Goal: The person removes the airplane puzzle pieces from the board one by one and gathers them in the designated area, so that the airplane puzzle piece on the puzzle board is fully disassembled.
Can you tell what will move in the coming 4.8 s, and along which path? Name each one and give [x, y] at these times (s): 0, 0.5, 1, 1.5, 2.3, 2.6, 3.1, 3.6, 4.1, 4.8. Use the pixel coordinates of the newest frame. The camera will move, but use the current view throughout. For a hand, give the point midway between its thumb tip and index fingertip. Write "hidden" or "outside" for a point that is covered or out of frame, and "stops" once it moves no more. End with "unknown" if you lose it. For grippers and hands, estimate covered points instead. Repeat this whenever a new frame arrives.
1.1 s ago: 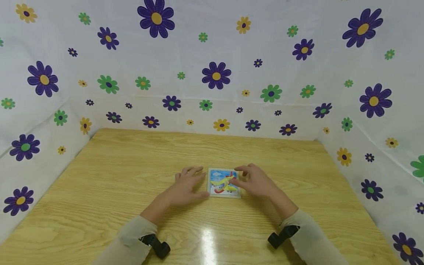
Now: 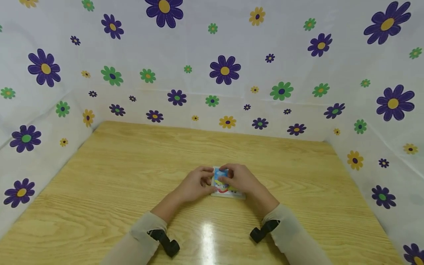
blue puzzle piece with white cloud: [221, 174] [219, 173] [222, 172] [241, 174] [251, 173] stops
right hand: [219, 173] [220, 172] [222, 168] [240, 171] [251, 169] [249, 170] [244, 168] [225, 173] [224, 173] [228, 170]

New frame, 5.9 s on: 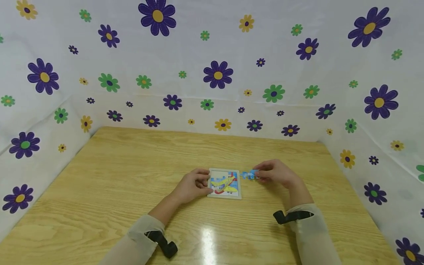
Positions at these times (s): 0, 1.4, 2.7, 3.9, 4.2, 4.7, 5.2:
puzzle piece with red airplane tail: [233, 176] [233, 176] [235, 174] [261, 171] [269, 173] [274, 176] [273, 178]
right hand: [254, 170] [249, 168] [229, 175] [262, 166] [269, 167] [274, 174] [272, 175]

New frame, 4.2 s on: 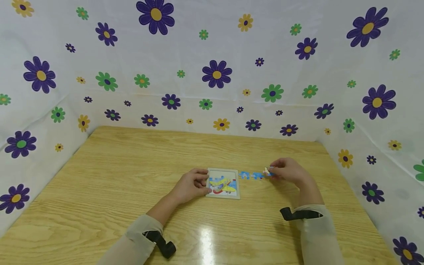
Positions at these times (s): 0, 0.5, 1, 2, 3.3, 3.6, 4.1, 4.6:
blue puzzle piece with yellow wingtip: [213, 183] [213, 183] [213, 183] [213, 183] [213, 183] [214, 182] [230, 179] [245, 184]
right hand: [268, 167] [272, 174] [270, 175] [244, 164] [218, 179] [219, 179] [234, 175] [248, 179]

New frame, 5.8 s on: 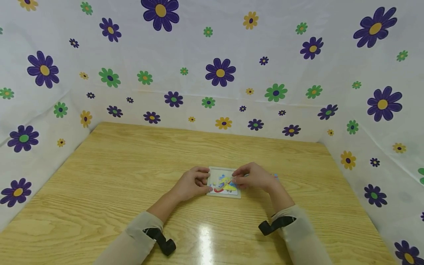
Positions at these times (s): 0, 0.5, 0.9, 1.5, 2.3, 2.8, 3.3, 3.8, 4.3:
puzzle piece with yellow airplane body: [224, 182] [224, 180] [226, 180] [240, 178] [255, 179] [261, 183] stops
right hand: [233, 177] [224, 177] [227, 175] [241, 175] [258, 175] [262, 181] [262, 183] [251, 173] [236, 177]

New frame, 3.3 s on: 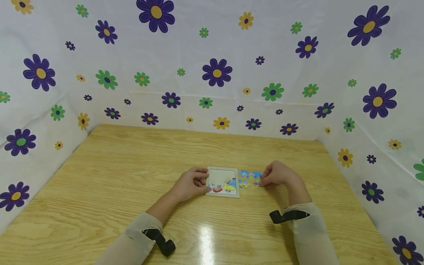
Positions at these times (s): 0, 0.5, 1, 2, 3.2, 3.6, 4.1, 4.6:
blue puzzle piece with yellow patch: [233, 183] [233, 183] [233, 183] [235, 183] [259, 176] [269, 176] [275, 181] [276, 185]
right hand: [261, 182] [249, 173] [234, 177] [235, 177] [262, 172] [270, 172] [276, 177] [274, 182]

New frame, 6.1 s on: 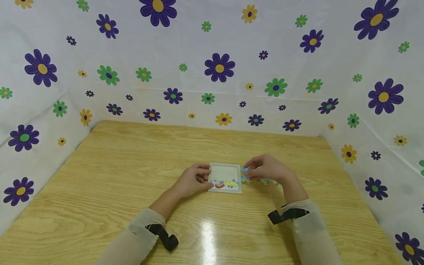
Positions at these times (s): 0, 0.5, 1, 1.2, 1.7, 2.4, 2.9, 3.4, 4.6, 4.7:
puzzle piece with red airplane nose: [217, 185] [217, 185] [216, 184] [215, 183] [221, 184] [244, 188] [246, 192] [244, 193] hidden hidden
right hand: [245, 170] [227, 175] [215, 179] [215, 180] [224, 176] [243, 183] [245, 188] [241, 184] [232, 181] [234, 181]

